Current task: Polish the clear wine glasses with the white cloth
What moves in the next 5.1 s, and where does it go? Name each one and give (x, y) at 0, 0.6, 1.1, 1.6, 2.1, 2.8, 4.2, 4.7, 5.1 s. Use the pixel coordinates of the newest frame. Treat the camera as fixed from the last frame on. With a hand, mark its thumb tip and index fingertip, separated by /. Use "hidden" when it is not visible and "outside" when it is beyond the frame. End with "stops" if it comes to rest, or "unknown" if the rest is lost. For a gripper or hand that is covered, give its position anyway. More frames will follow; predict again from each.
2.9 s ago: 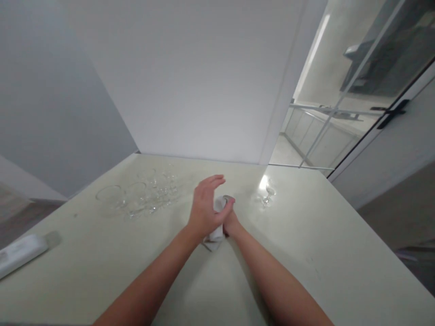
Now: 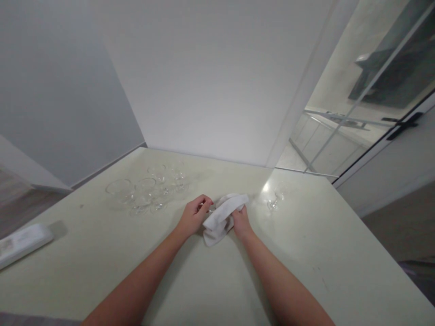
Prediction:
white cloth: (222, 218) (221, 218) (218, 223) (223, 217) (223, 220) (224, 218) hidden (228, 236) (230, 236)
clear wine glass: (217, 207) (210, 208) (211, 209) (212, 209) (212, 207) (214, 207) (220, 217) (219, 217) (220, 213)
left hand: (211, 201)/(213, 207) (207, 197)/(209, 201) (205, 196)/(204, 207) (210, 201)/(212, 205) (210, 204)/(211, 203) (203, 195)/(206, 205) (199, 205)/(202, 213) (202, 197)/(203, 208) (202, 198)/(203, 208)
right hand: (228, 205)/(230, 202) (233, 201)/(230, 198) (221, 211)/(227, 202) (238, 198)/(231, 199) (235, 199)/(229, 201) (230, 203)/(229, 200) unknown

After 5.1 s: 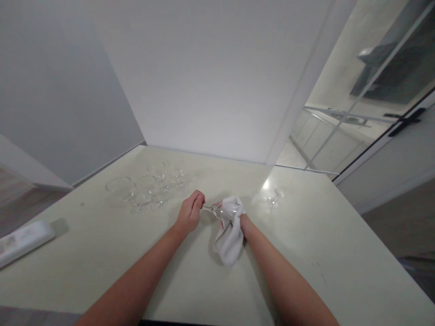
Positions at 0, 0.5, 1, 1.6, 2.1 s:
white cloth: (230, 233) (227, 209) (233, 212) (225, 223) (223, 220)
clear wine glass: (220, 210) (218, 199) (241, 195) (215, 202) (217, 201)
left hand: (202, 196)/(203, 205) (204, 193)/(204, 201) (226, 220)/(223, 224) (214, 208)/(217, 194) (216, 206)/(214, 191)
right hand: (226, 207)/(222, 211) (235, 199)/(228, 196) (231, 203)/(229, 201) (215, 218)/(213, 215) (217, 215)/(215, 210)

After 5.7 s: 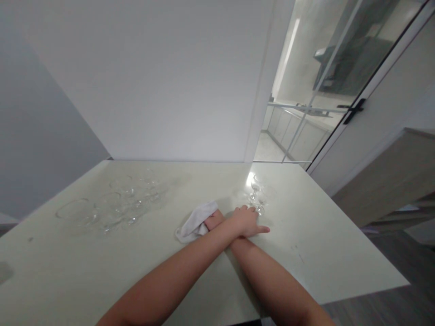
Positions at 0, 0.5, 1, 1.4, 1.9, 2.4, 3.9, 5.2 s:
white cloth: hidden hidden hidden (201, 227) (200, 225) (206, 211) (213, 216) (207, 219)
clear wine glass: (151, 187) (151, 187) (151, 187) (151, 187) (154, 189) (186, 196) (195, 210) (192, 207)
left hand: (273, 230)/(259, 219) (270, 227)/(257, 215) (201, 206)/(196, 196) (166, 196)/(156, 195) (169, 190)/(156, 188) (186, 199)/(187, 195) (194, 210)/(194, 205) (189, 205)/(190, 207)

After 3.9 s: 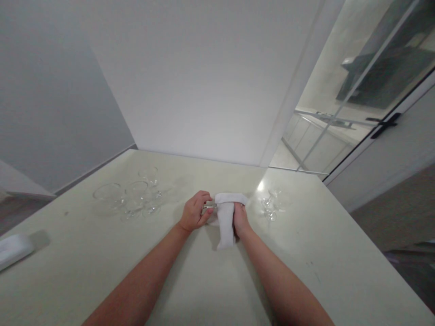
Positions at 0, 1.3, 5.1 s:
clear wine glass: (212, 207) (210, 204) (223, 201)

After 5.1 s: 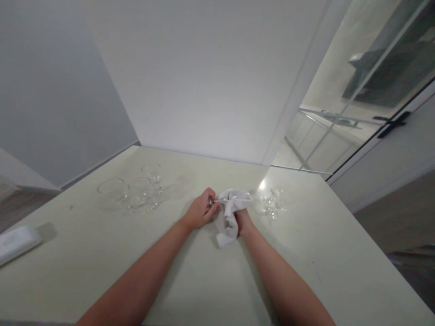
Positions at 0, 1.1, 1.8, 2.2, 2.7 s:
clear wine glass: (225, 198) (214, 199) (215, 198) (212, 195) (210, 188)
left hand: (218, 205)/(215, 201) (216, 204)/(216, 194) (215, 204)/(216, 192) (210, 198)/(217, 190) (213, 194)/(207, 180)

